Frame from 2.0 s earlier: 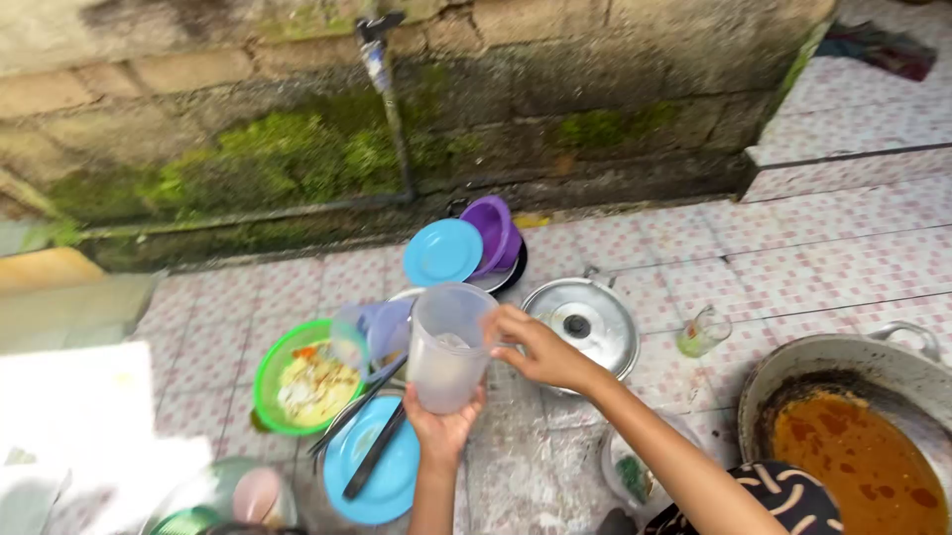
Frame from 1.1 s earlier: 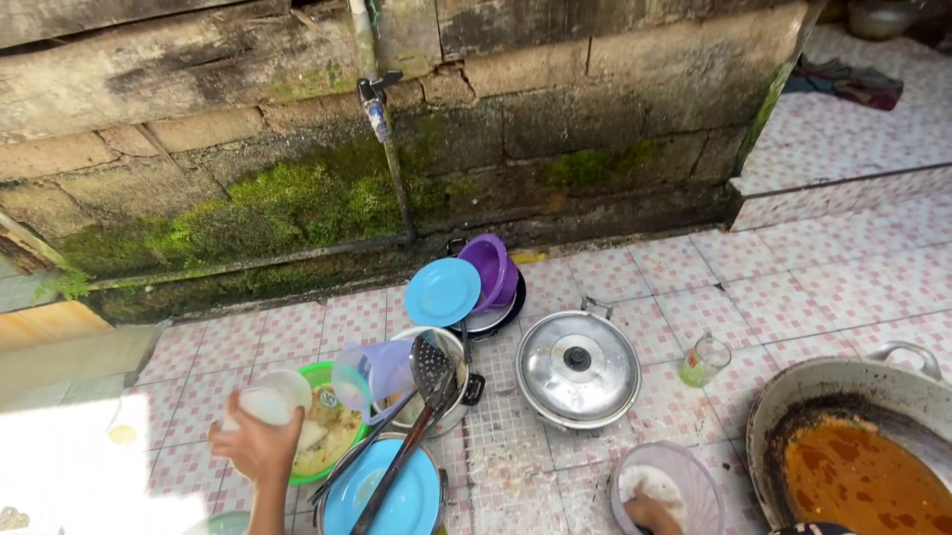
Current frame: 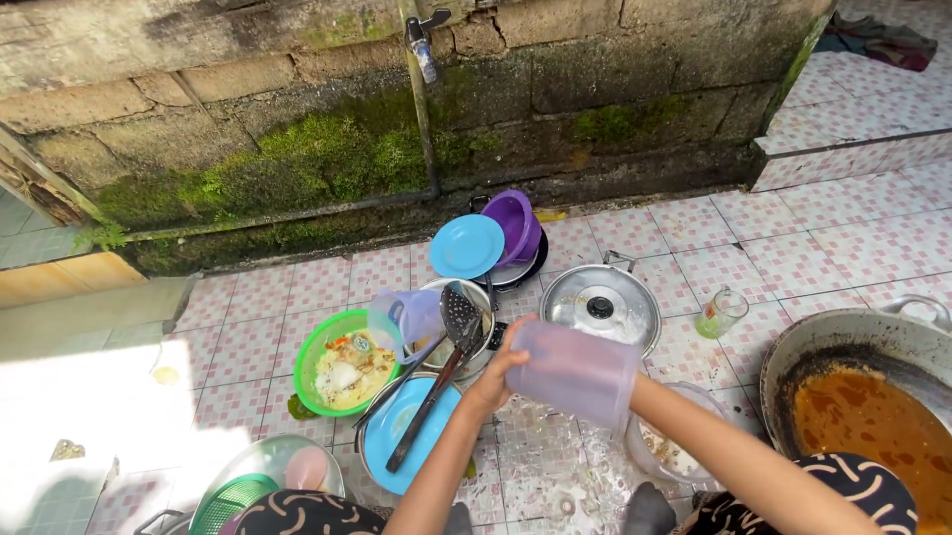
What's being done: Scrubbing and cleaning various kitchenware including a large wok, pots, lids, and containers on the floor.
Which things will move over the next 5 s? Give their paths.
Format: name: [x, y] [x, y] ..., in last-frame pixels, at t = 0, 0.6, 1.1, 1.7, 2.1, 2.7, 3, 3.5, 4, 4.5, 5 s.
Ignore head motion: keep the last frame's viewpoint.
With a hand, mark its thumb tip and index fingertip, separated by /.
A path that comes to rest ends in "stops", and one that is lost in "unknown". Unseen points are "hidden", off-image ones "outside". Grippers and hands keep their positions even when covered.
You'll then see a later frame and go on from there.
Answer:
tall translucent plastic container: [573, 373] [553, 331] [527, 334] [565, 350] [591, 355] [547, 306] [550, 272] [627, 276] [554, 313] [595, 371] [572, 374]
green scouring pad: [609, 348] [556, 313] [540, 323] [551, 336] [551, 339] [614, 315] [611, 334] [577, 307] [606, 283] [620, 284] [577, 313]
left hand: [525, 357]/[538, 321] [502, 317]/[518, 276] [479, 319]/[491, 285] [518, 330]/[521, 293] [538, 335]/[551, 300] [505, 306]/[506, 264] [504, 299]/[553, 312] [562, 296]/[572, 285] [591, 326]/[588, 318] [598, 329]/[561, 338] [559, 287]/[549, 319]
right hand: [533, 361]/[529, 335] [558, 295]/[529, 304] [559, 310]/[536, 308] [561, 309]/[544, 321] [555, 313]/[537, 317] [653, 266]/[579, 280] [610, 271]/[587, 266] [584, 300]/[589, 293] [589, 275]/[594, 281] [612, 284]/[598, 292] [571, 296]/[577, 300]

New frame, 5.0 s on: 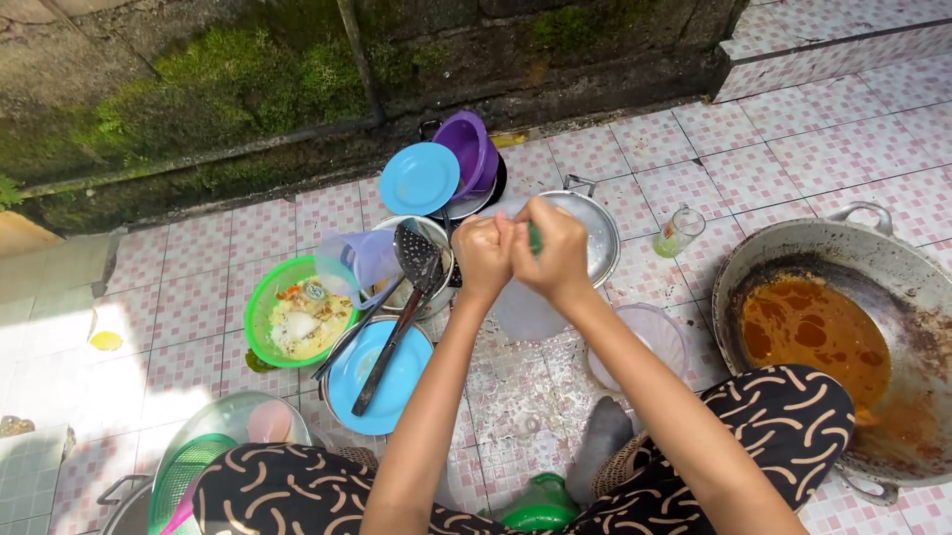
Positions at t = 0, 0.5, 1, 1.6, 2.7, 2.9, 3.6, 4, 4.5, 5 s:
tall translucent plastic container: [528, 302] [549, 278] [545, 301] [541, 287] [553, 306] [553, 289] [550, 289] [548, 283] [544, 282] [561, 297]
green scouring pad: [533, 238] [594, 189] [551, 224] [591, 193] [567, 227] [599, 211] [597, 205] [590, 211] [577, 194] [554, 214]
left hand: [509, 211]/[502, 246] [504, 194]/[502, 229] [521, 197]/[518, 229] [480, 201]/[491, 238] [530, 206]/[529, 244] [517, 204]/[520, 244] [487, 210]/[488, 244] [480, 203]/[495, 230] [483, 203]/[494, 235] [521, 201]/[522, 234]
right hand: [522, 220]/[529, 223] [583, 177]/[574, 192] [554, 195]/[555, 206] [577, 185]/[567, 202] [580, 197]/[574, 212] [587, 193]/[578, 211] [593, 188]/[580, 210] [590, 189]/[577, 206] [567, 183]/[560, 194] [538, 198]/[551, 204]

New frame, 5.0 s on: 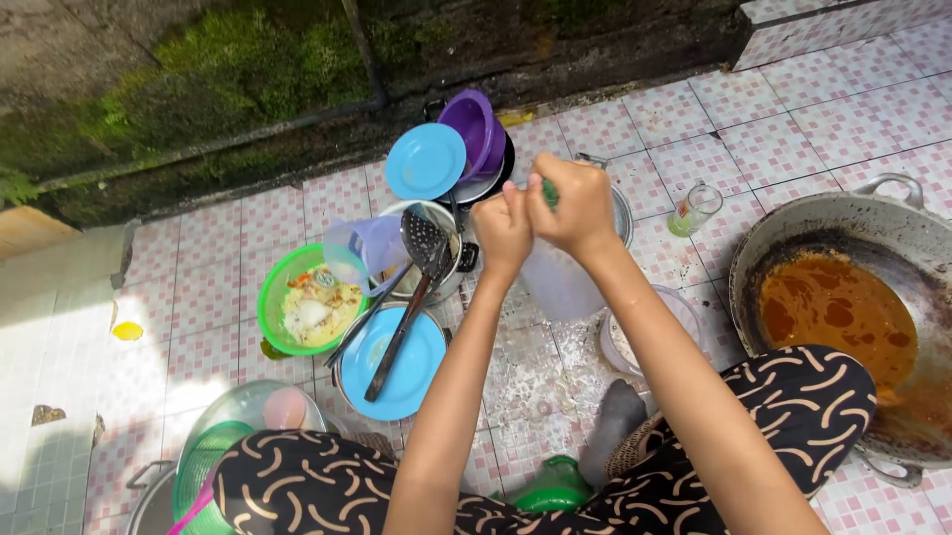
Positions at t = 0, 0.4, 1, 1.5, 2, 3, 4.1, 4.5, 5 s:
tall translucent plastic container: [559, 278] [548, 252] [571, 224] [578, 168] [543, 202] [555, 241] [531, 240] [568, 183] [559, 253]
green scouring pad: [549, 193] [597, 189] [589, 197] [581, 205] [585, 160] [625, 197] [569, 196] [569, 233] [632, 240]
left hand: [516, 181]/[519, 214] [478, 176]/[503, 200] [481, 190]/[513, 186] [550, 204]/[570, 186] [580, 241]/[587, 221] [498, 244]/[518, 234] [477, 235]/[500, 229] [531, 230]/[543, 222] [503, 272]/[527, 267]
right hand: [532, 177]/[546, 183] [580, 181]/[590, 171] [610, 159]/[594, 162] [579, 169]/[589, 189] [602, 146]/[582, 152] [610, 154]/[597, 162] [563, 173]/[577, 183] [540, 230]/[564, 236] [615, 222]/[626, 233]

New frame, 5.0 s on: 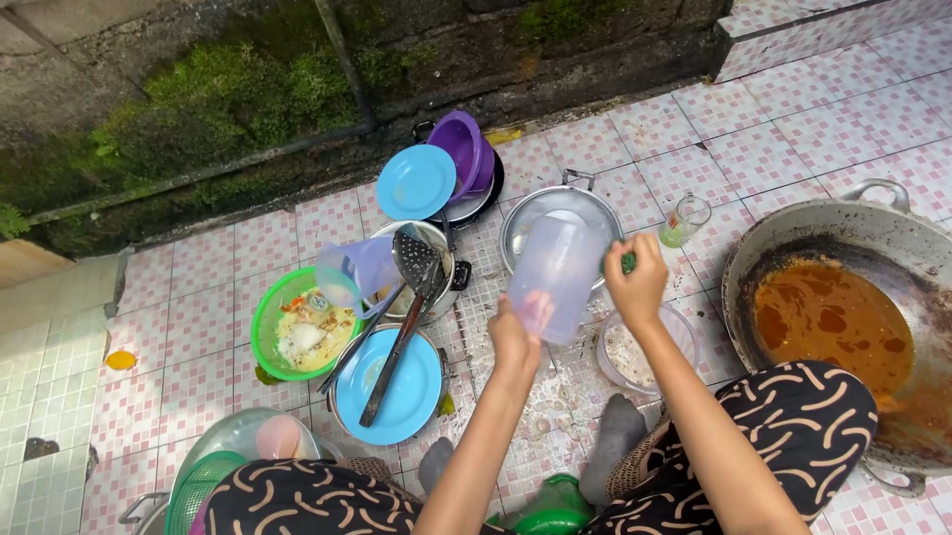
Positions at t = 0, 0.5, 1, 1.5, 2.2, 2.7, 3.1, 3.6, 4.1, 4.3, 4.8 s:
tall translucent plastic container: [556, 275] [304, 312] [339, 354] [363, 376] [374, 365] stops
green scouring pad: [628, 262] [630, 353] [622, 350] [619, 353] [617, 359] [617, 359] [617, 359] [617, 359] [617, 359] [617, 359] [619, 377]
glass mug with red logo: [683, 221] [683, 221] [683, 221] [683, 221] [691, 207] [683, 200] [677, 213] [656, 249] [643, 227] [618, 279] [578, 272]
left hand: [500, 297]/[523, 291] [327, 305]/[305, 301] [342, 357]/[320, 359] [342, 394]/[327, 405] [506, 346]/[494, 323] [534, 386]/[540, 366] [544, 370]/[547, 354] [566, 365]/[569, 352] [555, 277]/[580, 287] [564, 259]/[575, 275] [520, 258]/[531, 281]
right hand: [609, 247]/[621, 257] [616, 342]/[631, 344] [609, 351]/[623, 347] [607, 354]/[621, 347] [667, 241]/[687, 221] [676, 230]/[677, 218] [667, 236]/[672, 236] [681, 245]/[678, 251] [664, 222]/[647, 223] [631, 256]/[610, 261] [612, 341]/[605, 353]

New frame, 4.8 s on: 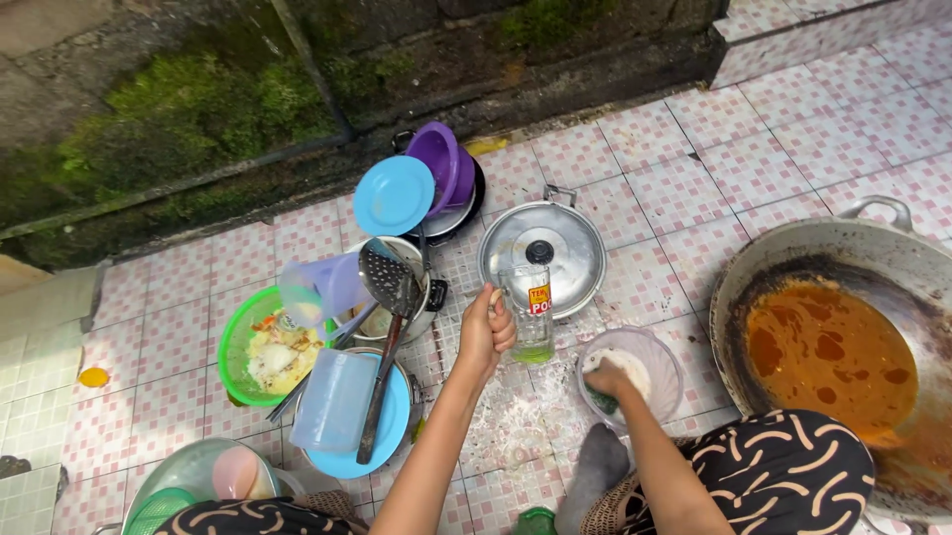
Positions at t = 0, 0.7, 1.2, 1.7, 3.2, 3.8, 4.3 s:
green scouring pad: [601, 397] [537, 268] [478, 308] hidden [587, 302] [548, 325] [560, 354]
glass mug with red logo: [530, 314] [544, 348] [476, 314] hidden [535, 315] [511, 343] [502, 355]
left hand: [486, 283]/[497, 308] [518, 299]/[527, 318] [458, 277]/[456, 301] [508, 294]/[491, 306] [472, 281]/[482, 309] [469, 297]/[492, 303] [463, 317]/[472, 338]
right hand: [592, 361]/[585, 373] [542, 256]/[537, 255] [503, 340]/[492, 331] [496, 340]/[489, 334] [586, 301]/[578, 279] [525, 345]/[517, 329] [551, 338]/[544, 354]

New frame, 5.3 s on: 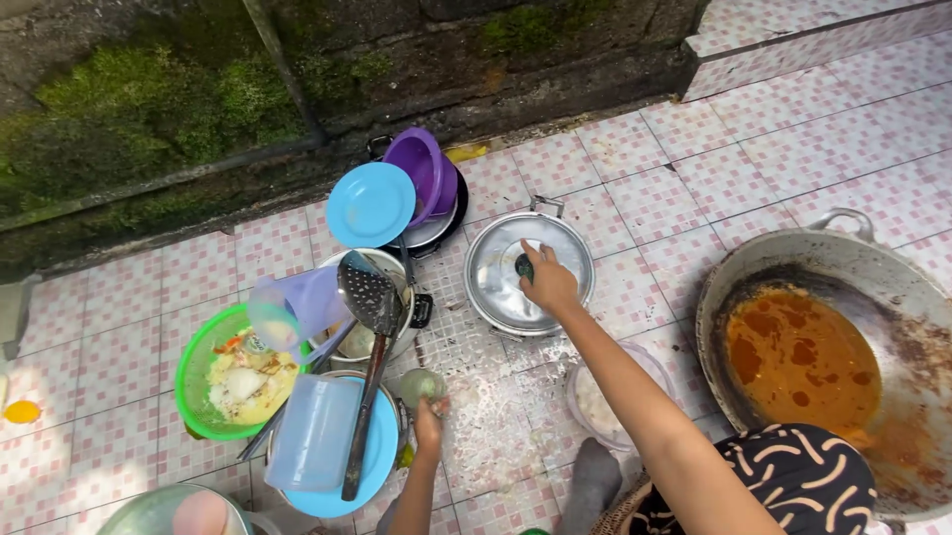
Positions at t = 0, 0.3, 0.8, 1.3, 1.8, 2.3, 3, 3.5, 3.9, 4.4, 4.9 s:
green scouring pad: [524, 267] [533, 272] [625, 359] [603, 394] [563, 282] [527, 307] [585, 318] [630, 334] [604, 302] [582, 272] [544, 295]
metal pot lid with black knob: [528, 267] [537, 277] [529, 318] [492, 338] [532, 361] [532, 365] [502, 331] [522, 349] [533, 392] [590, 383] [602, 369]
left hand: [421, 386]/[441, 393] [455, 422]/[454, 426] [477, 332]/[495, 335] [424, 344]/[447, 332] [472, 347]/[486, 364] [452, 332]/[477, 336] [406, 341]/[440, 328] [411, 336]/[475, 347] [455, 361]/[445, 324] [488, 370]/[473, 331] [503, 352]/[486, 310]
right hand: [522, 282]/[523, 238] [533, 284]/[535, 266] [645, 350]/[636, 353] [601, 372]/[596, 367] [549, 260]/[557, 274] [516, 328]/[486, 286] [583, 277]/[567, 262] [639, 314]/[630, 323] [600, 294]/[609, 273] [576, 278]/[580, 278] [528, 287]/[537, 284]

